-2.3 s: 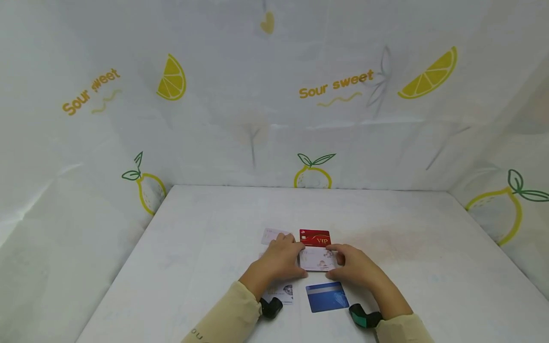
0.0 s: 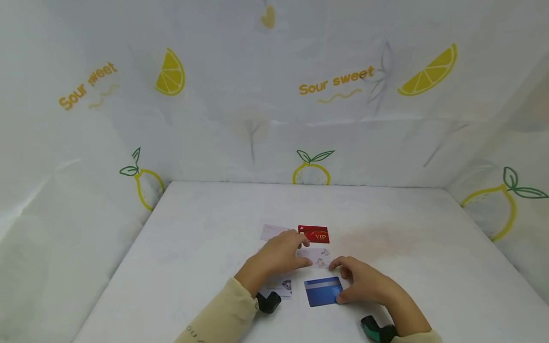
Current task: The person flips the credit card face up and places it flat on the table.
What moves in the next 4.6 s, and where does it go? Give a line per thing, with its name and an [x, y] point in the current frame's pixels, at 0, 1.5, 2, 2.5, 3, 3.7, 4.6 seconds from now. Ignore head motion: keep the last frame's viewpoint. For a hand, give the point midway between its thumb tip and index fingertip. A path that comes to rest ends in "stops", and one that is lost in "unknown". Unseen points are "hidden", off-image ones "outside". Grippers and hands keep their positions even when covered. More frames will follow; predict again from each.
blue VIP card: [324, 291] [323, 289] [322, 289] [322, 289] [323, 281] [321, 274] [328, 275]
left hand: [317, 258] [318, 293] [318, 294] [317, 294] [318, 288] [315, 277] [324, 280]
right hand: [340, 288] [340, 292] [338, 291] [334, 295] [334, 287] [330, 280] [324, 276]

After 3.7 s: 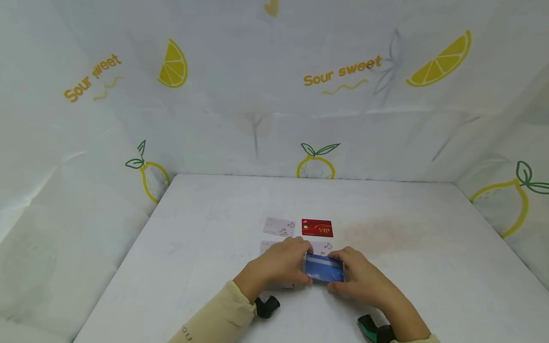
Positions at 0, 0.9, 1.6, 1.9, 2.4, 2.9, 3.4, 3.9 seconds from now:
blue VIP card: [324, 269] [331, 269] [326, 263] [327, 262] [324, 272] [323, 280] stops
left hand: [318, 271] [327, 274] [327, 275] [323, 271] [320, 277] [319, 285] stops
right hand: [333, 274] [327, 270] [334, 261] [337, 262] [338, 274] [336, 285] stops

